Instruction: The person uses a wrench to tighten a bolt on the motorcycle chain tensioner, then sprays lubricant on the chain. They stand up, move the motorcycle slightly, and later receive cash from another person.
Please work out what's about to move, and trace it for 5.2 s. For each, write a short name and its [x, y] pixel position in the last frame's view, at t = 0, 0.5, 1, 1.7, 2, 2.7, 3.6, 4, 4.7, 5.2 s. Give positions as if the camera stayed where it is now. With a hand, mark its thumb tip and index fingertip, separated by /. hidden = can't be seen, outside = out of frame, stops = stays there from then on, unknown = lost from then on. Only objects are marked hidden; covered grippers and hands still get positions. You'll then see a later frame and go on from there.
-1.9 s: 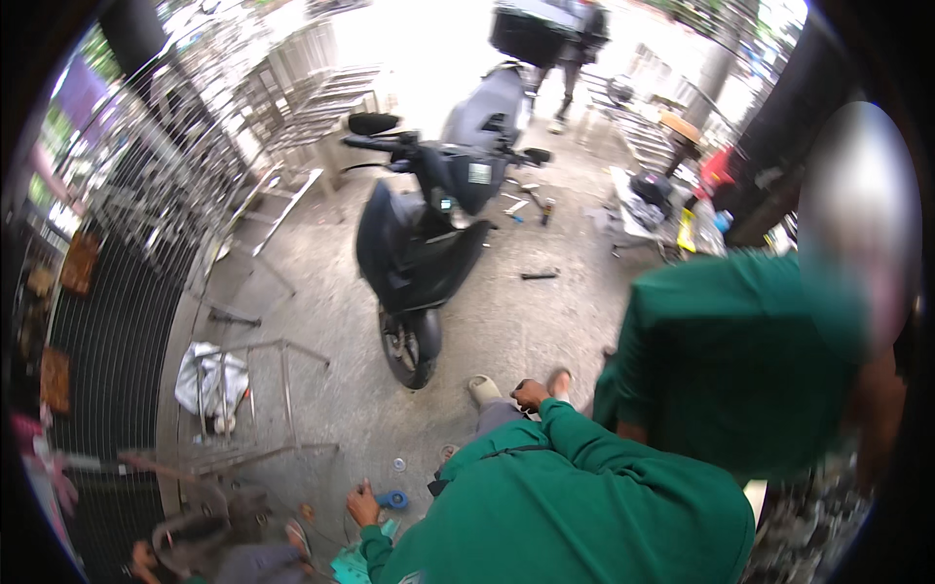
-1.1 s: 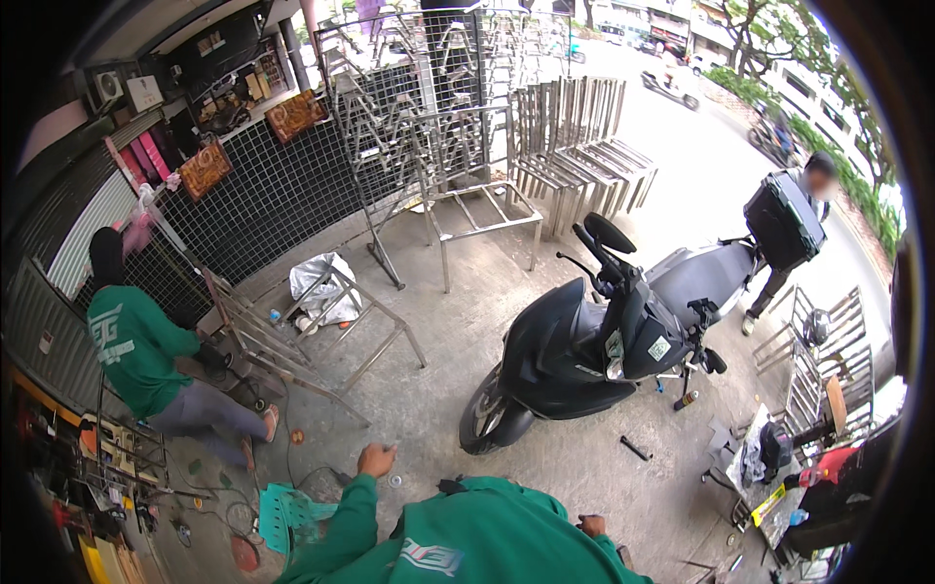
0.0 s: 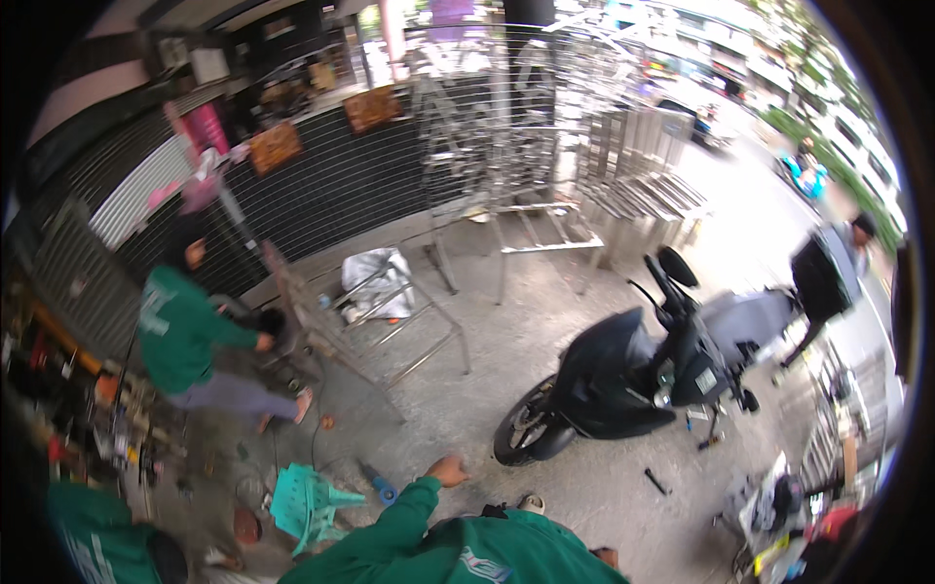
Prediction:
left hand: [472, 476]/[460, 473] [418, 512]/[409, 509] [470, 464]/[465, 459] [599, 502]/[595, 490] [626, 510]/[620, 500] [697, 470]/[689, 462] [694, 569]/[683, 575] outside [675, 576]/[666, 581] [649, 581]/[641, 583]
right hand: [584, 552]/[586, 553] outside outside outside outside outside [774, 491]/[774, 493] [758, 507]/[759, 509] [765, 519]/[764, 523] [762, 520]/[762, 524]

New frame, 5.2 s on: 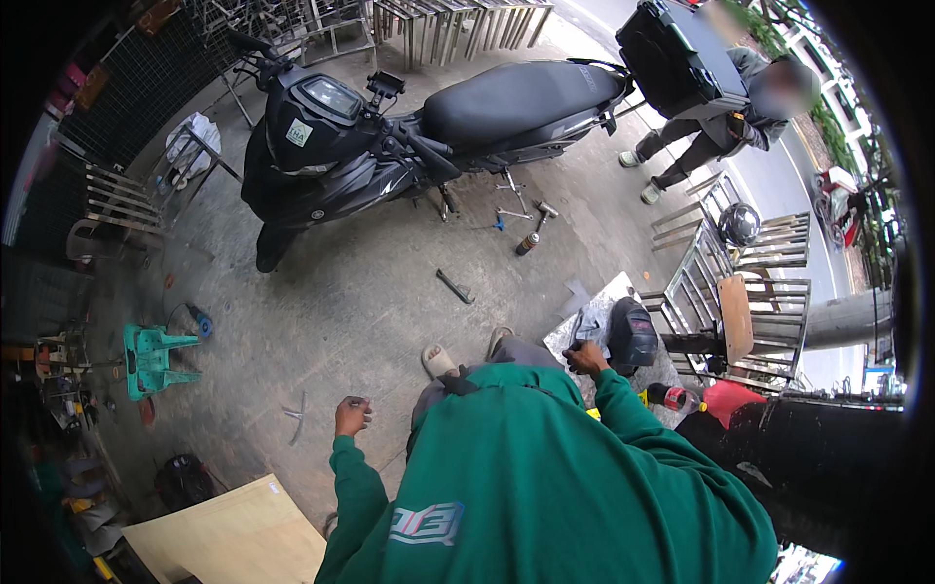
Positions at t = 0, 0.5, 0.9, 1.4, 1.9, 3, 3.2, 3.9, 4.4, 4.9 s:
metal hammer: [544, 216] [544, 216] [544, 216] [544, 216] [546, 216] [559, 255] stops
blue T-handle hex key: [498, 223] [498, 223] [498, 223] [498, 223] [498, 223] [513, 214] [513, 214] [496, 225] [498, 226] [487, 245]
long silver combination wrench: [513, 213] [513, 213] [513, 213] [513, 213] [513, 213] [508, 213] [508, 215] [506, 228] [502, 227] [496, 244]
silver combination wrench: [520, 201] [520, 201] [520, 201] [520, 201] [520, 201] [521, 197] [521, 198] [509, 186] [535, 210] [522, 237]
silver combination wrench: [508, 185] [508, 185] [508, 185] [508, 185] [508, 185] [508, 185] [508, 185] [506, 189] [534, 210] [519, 238]
left hand: [367, 400]/[364, 402] [371, 398]/[371, 404] [382, 368]/[377, 366] [451, 302]/[444, 297] [481, 238]/[481, 229] [506, 219]/[505, 212] [505, 220]/[505, 215] [493, 231]/[490, 226] [495, 235]/[489, 234] [496, 253]/[498, 257]
right hand: [563, 352]/[568, 359] [573, 352]/[579, 353] [581, 342]/[587, 343] [570, 261]/[573, 268] [533, 235]/[541, 241] [523, 206]/[523, 207] [524, 206]/[523, 207] [515, 190]/[513, 186] [536, 219]/[539, 220] [521, 247]/[525, 250]

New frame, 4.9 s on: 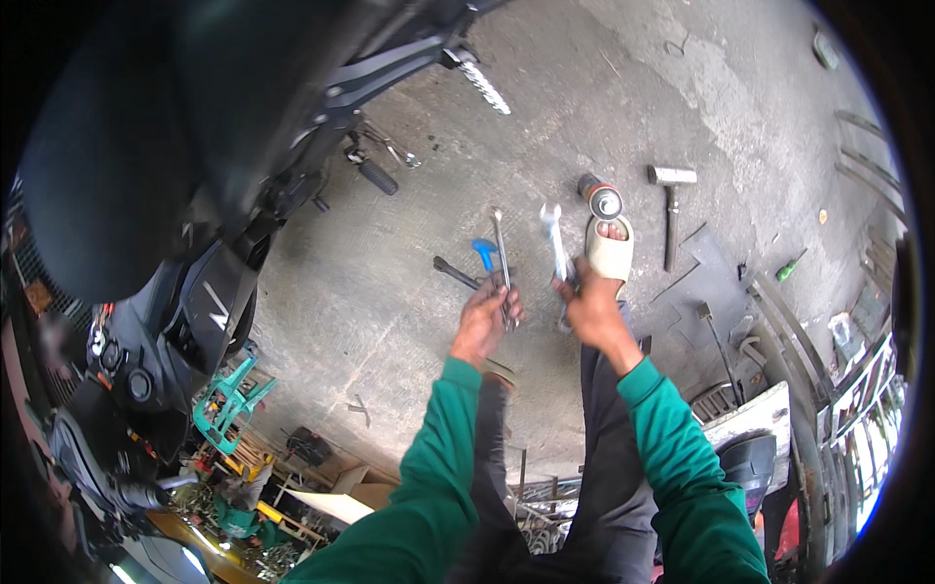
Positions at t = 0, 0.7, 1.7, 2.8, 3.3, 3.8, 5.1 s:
blue T-handle hex key: [485, 254] [409, 355] [482, 446] [432, 436] [336, 456] [308, 482] hidden
long silver combination wrench: [503, 255] [410, 351] [483, 440] [432, 426] [332, 449] hidden hidden
silver combination wrench: [558, 254] [421, 387] hidden hidden hidden hidden hidden
silver combination wrench: [555, 245] [410, 382] hidden hidden hidden hidden hidden
black metal kickstand: [460, 274] [469, 280] [490, 310] [548, 244] [503, 282] hidden [543, 247]
left hand: [503, 287]/[515, 281] [416, 365]/[427, 375] [491, 451]/[495, 452] [436, 444]/[444, 440] [335, 459]/[345, 457] [304, 478]/[307, 478] [241, 473]/[242, 472]
right hand: [559, 279]/[574, 271] [491, 315]/[502, 303] [466, 345]/[472, 342] [514, 340]/[521, 338] [450, 391]/[456, 385] [247, 399]/[247, 393] [387, 524]/[391, 523]

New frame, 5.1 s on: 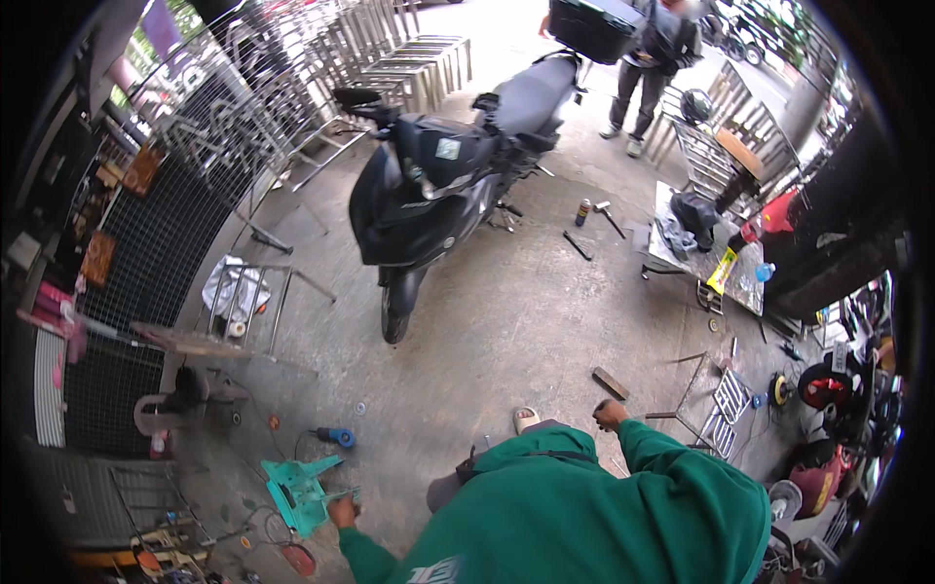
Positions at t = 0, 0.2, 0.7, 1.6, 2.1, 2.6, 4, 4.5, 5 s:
bunch of banknotes: hidden hidden hidden hidden hidden hidden [664, 76] [664, 76] [654, 126]
left hand: [350, 496]/[349, 501] [417, 394]/[409, 405] [441, 355]/[433, 353] [513, 250]/[505, 257] [647, 237]/[635, 240] [638, 274]/[628, 281] [616, 266]/[608, 274] [545, 290]/[537, 297] [594, 285]/[586, 293]
right hand: [596, 414]/[598, 421] [621, 429]/[621, 432] [599, 445]/[601, 451] [664, 352]/[665, 353] [724, 271]/[722, 275] [714, 291]/[714, 294] [710, 262]/[712, 267] [692, 144]/[684, 153] [676, 110]/[671, 115]

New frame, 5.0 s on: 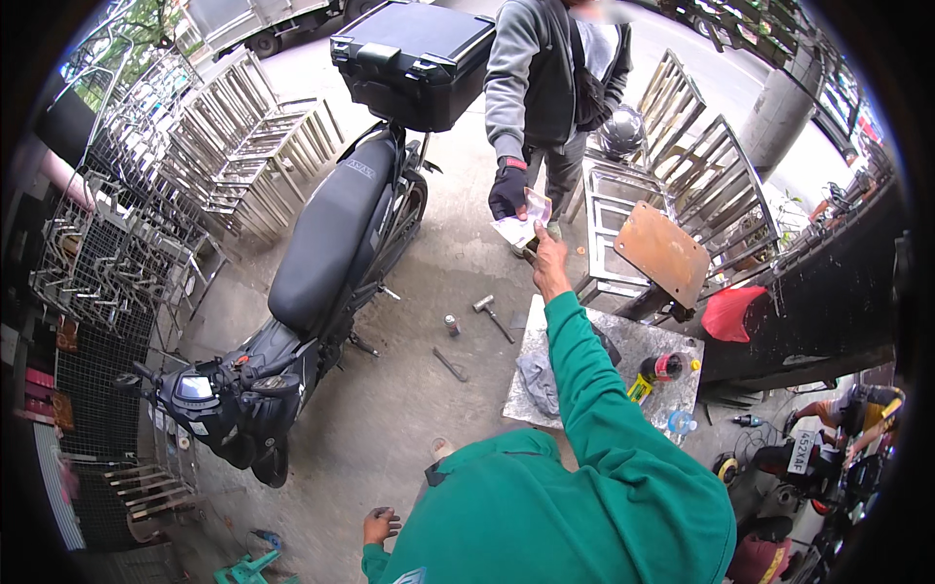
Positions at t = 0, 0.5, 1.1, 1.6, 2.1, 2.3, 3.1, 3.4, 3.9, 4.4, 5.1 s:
bunch of banknotes: [524, 220] [548, 226] [530, 297] [361, 519] outside outside outside outside outside outside hidden
left hand: [390, 509]/[388, 509] [417, 512]/[414, 513] [429, 473]/[414, 467] [334, 571]/[328, 566] outside outside outside outside outside outside unknown
right hand: [536, 222]/[531, 227] [557, 214]/[562, 213] [524, 306]/[521, 299] [334, 552]/[331, 545] outside outside outside outside outside outside unknown

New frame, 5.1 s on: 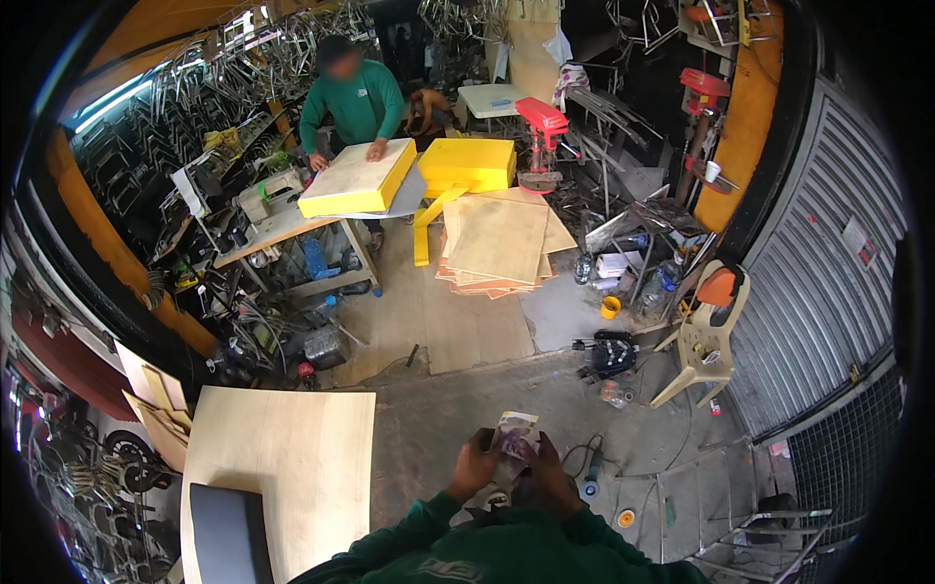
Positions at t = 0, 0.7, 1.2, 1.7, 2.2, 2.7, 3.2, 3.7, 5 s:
bunch of banknotes: [516, 442] [490, 282] [478, 235] [456, 196] [464, 174] [480, 163] [488, 156] [482, 167] [456, 154]
left hand: [503, 445]/[499, 436] [480, 285]/[473, 287] [471, 237]/[464, 244] [451, 188]/[447, 195] [454, 165]/[452, 174] [471, 153]/[466, 163] [479, 149]/[476, 156] [463, 172]/[461, 178] [451, 150]/[452, 154]
right hand: [529, 441]/[523, 439] [492, 276]/[493, 274] [479, 226]/[481, 233] [460, 190]/[463, 195] [468, 167]/[470, 169] [486, 162]/[488, 164] [493, 155]/[491, 157] [490, 155]/[493, 155] [474, 142]/[477, 143]

